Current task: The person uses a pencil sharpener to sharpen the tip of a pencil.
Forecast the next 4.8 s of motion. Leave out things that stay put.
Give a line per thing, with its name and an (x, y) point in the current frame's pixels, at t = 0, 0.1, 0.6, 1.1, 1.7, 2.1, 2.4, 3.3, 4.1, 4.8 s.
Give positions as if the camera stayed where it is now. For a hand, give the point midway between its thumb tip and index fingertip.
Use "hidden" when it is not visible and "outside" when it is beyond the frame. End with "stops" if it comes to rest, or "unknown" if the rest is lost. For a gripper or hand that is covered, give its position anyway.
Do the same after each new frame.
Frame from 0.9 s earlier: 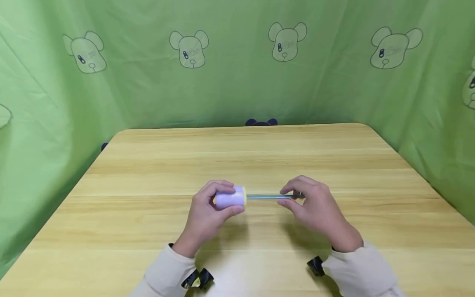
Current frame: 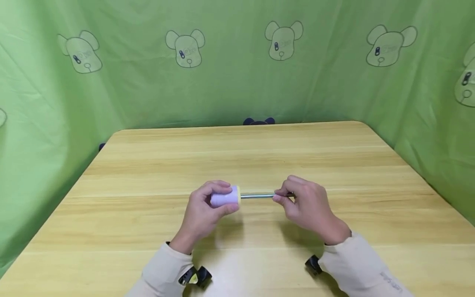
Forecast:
right hand: (288, 198) (288, 199) (291, 204) (287, 193) (286, 197) (284, 198) (285, 193) (286, 197) (287, 198) (284, 189)

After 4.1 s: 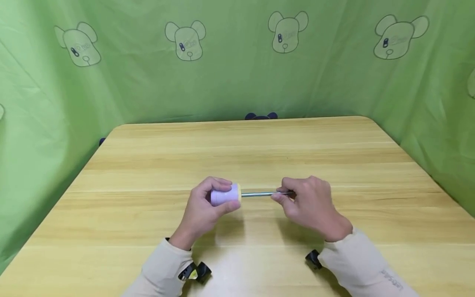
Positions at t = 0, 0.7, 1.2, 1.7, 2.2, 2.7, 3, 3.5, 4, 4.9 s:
lavender pencil sharpener with yellow rim: (226, 196) (222, 191) (222, 192) (228, 199) (215, 187) (216, 188) (218, 190) (229, 200) (220, 191) (225, 196)
teal pencil: (266, 194) (262, 187) (262, 191) (270, 202) (259, 188) (258, 186) (259, 190) (271, 203) (261, 184) (267, 198)
left hand: (246, 198) (243, 191) (242, 194) (248, 203) (237, 184) (237, 183) (240, 188) (248, 204) (241, 186) (246, 194)
right hand: (289, 197) (286, 188) (286, 190) (291, 201) (284, 187) (280, 188) (283, 193) (292, 203) (285, 181) (289, 201)

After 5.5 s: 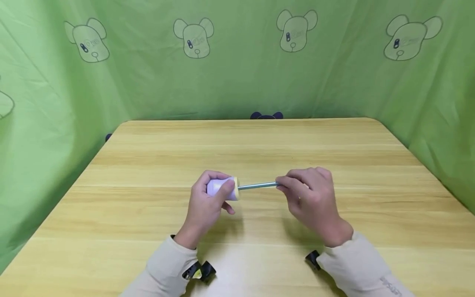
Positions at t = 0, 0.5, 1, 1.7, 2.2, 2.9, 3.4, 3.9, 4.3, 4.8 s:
lavender pencil sharpener with yellow rim: (223, 188) (224, 190) (225, 193) (233, 199) (227, 193) (231, 199) (226, 193) (226, 194) (228, 196) (225, 194)
teal pencil: (264, 185) (265, 188) (267, 193) (274, 200) (268, 187) (271, 201) (266, 189) (267, 189) (269, 195) (268, 188)
left hand: (244, 180) (245, 182) (248, 187) (256, 200) (249, 187) (252, 201) (247, 191) (246, 191) (250, 199) (248, 193)
right hand: (288, 181) (282, 184) (283, 193) (288, 204) (281, 181) (281, 199) (282, 184) (288, 182) (287, 180) (291, 180)

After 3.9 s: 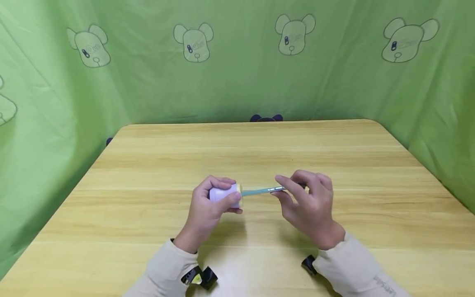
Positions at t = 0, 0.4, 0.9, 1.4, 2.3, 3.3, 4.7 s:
right hand: (287, 183) (287, 181) (290, 181) (284, 184) (285, 183) (287, 196) (289, 190)

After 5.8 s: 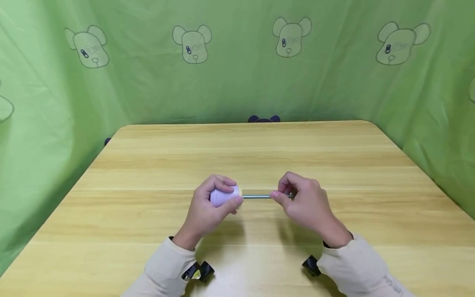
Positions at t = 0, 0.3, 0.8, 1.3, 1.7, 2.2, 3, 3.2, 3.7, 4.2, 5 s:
teal pencil: (266, 196) (262, 189) (262, 189) (261, 195) (265, 201) (263, 190) (261, 195) (262, 195) (270, 207) (262, 188) (263, 196)
right hand: (286, 194) (283, 187) (283, 185) (281, 191) (284, 200) (285, 187) (285, 196) (284, 197) (287, 209) (282, 186) (280, 198)

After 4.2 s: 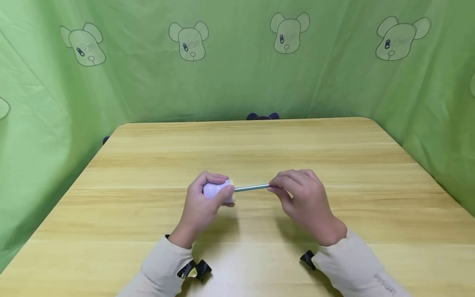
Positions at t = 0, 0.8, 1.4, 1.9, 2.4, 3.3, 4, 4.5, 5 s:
teal pencil: (259, 186) (260, 194) (260, 191) (261, 192) (263, 201) (258, 189) (257, 194) (265, 202) (258, 186)
left hand: (240, 186) (241, 190) (243, 189) (242, 189) (246, 196) (238, 186) (239, 188) (245, 196) (239, 187)
right hand: (279, 185) (277, 196) (278, 192) (280, 192) (280, 205) (281, 187) (279, 197) (281, 203) (277, 184)

